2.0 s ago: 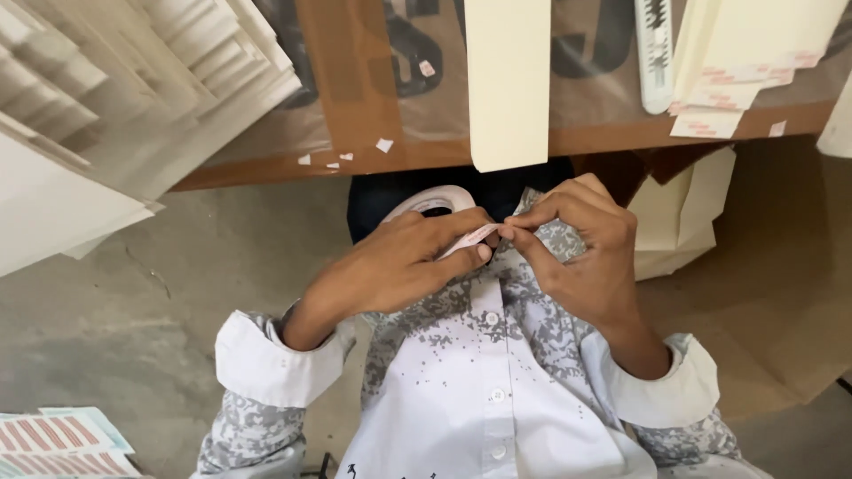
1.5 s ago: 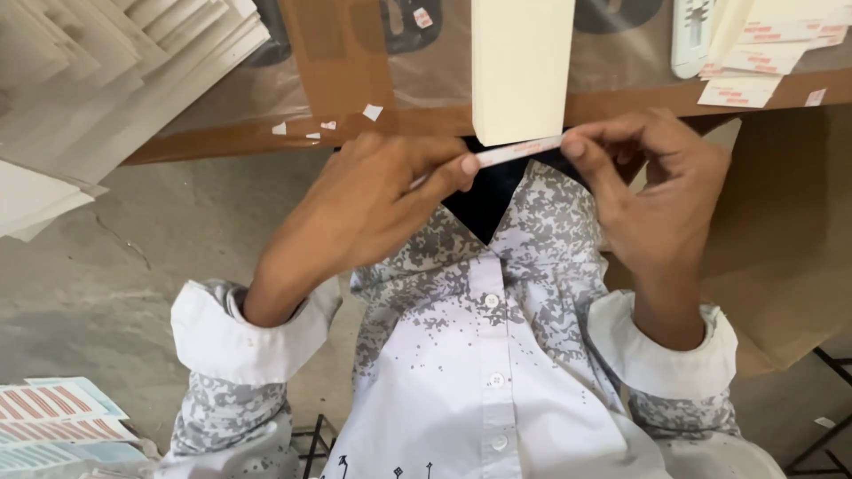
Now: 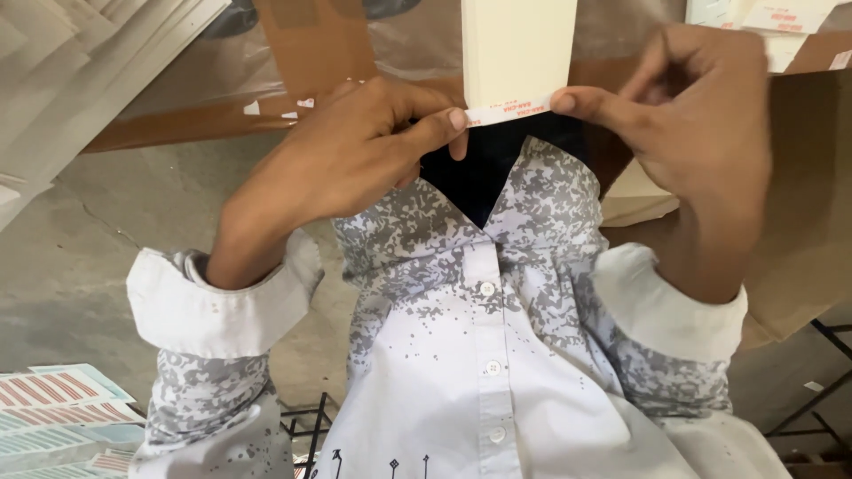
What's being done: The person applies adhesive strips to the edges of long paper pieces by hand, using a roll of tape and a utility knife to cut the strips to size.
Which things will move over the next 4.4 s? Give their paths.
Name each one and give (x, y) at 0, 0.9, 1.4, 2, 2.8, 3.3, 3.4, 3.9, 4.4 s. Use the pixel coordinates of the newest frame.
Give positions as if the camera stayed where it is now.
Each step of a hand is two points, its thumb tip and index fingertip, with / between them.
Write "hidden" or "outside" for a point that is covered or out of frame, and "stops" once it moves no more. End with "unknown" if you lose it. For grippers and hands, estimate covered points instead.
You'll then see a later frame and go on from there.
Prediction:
roll of adhesive tape: (354, 90) (342, 91) (403, 205) (449, 111) hidden outside outside outside outside
long cream paper strip: (519, 56) (519, 56) (519, 56) (534, 22) (478, 387) (648, 85) (635, 74) (618, 76) (604, 84)
left hand: (459, 116)/(444, 157) (452, 117)/(437, 158) (452, 234)/(453, 209) (527, 160)/(528, 111) outside outside outside outside outside
right hand: (575, 88)/(638, 113) (519, 146)/(477, 115) (513, 173)/(549, 102) (571, 115)/(617, 90) outside (750, 30)/outside (762, 40)/outside outside outside

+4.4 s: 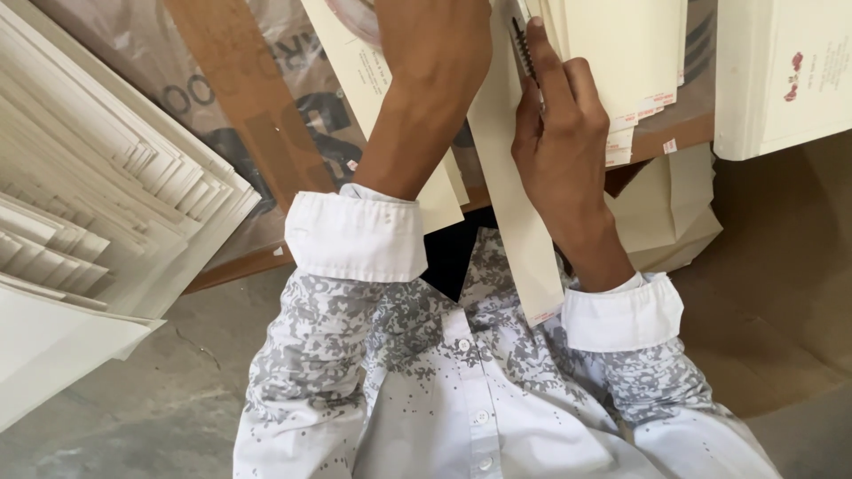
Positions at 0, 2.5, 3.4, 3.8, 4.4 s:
roll of adhesive tape: (359, 16) hidden (375, 263) (371, 263) (343, 264)
white utility knife: (524, 53) (520, 47) (505, 23) stops
long cream paper strip: (506, 166) (519, 159) (519, 159) (519, 153) (518, 207)
right hand: (537, 87)/(537, 31) (542, 88)/(553, 45) (535, 160)/(590, 114) (555, 220)/(562, 199) (636, 277)/(624, 272)

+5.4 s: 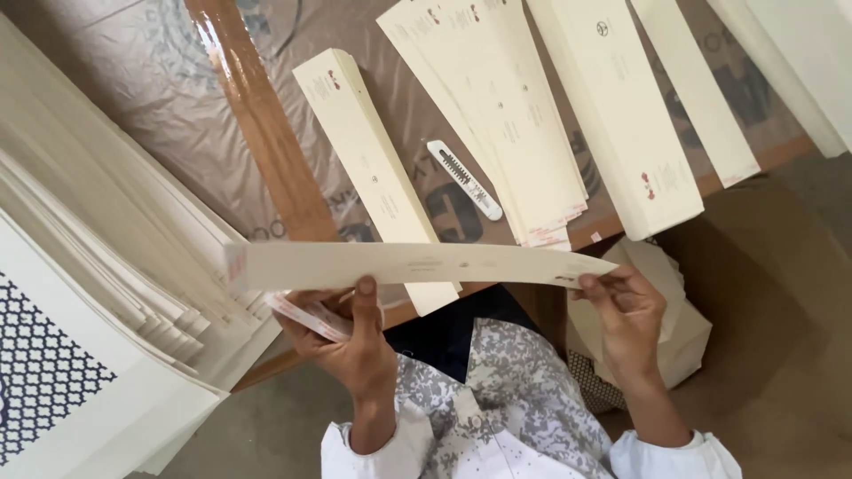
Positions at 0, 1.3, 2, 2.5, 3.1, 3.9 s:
roll of adhesive tape: (309, 317) (336, 367) (376, 345) (362, 355) (334, 333) (327, 332)
long cream paper strip: (423, 262) (536, 96) (532, 211) stops
left hand: (359, 281)/(311, 282) (383, 372)/(358, 363) (421, 360)/(426, 341) (415, 345)/(415, 353) (399, 310)/(393, 323) (394, 309)/(388, 321)
right hand: (591, 277)/(592, 271) (550, 135)/(567, 121) (441, 331)/(440, 317) (460, 311)/(466, 310) (441, 284)/(447, 281) (434, 286)/(438, 283)

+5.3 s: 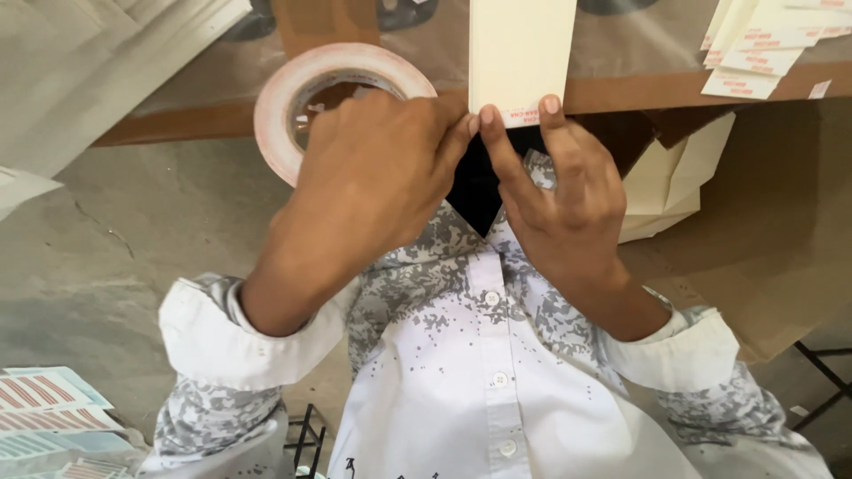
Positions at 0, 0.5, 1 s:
roll of adhesive tape: (343, 113) (385, 229) (385, 185)
long cream paper strip: (522, 56) (522, 56) outside
left hand: (473, 118)/(450, 134) (442, 229)/(439, 236) (435, 192)/(440, 217)
right hand: (530, 154)/(490, 122) (538, 150)/(556, 97) (484, 83)/outside

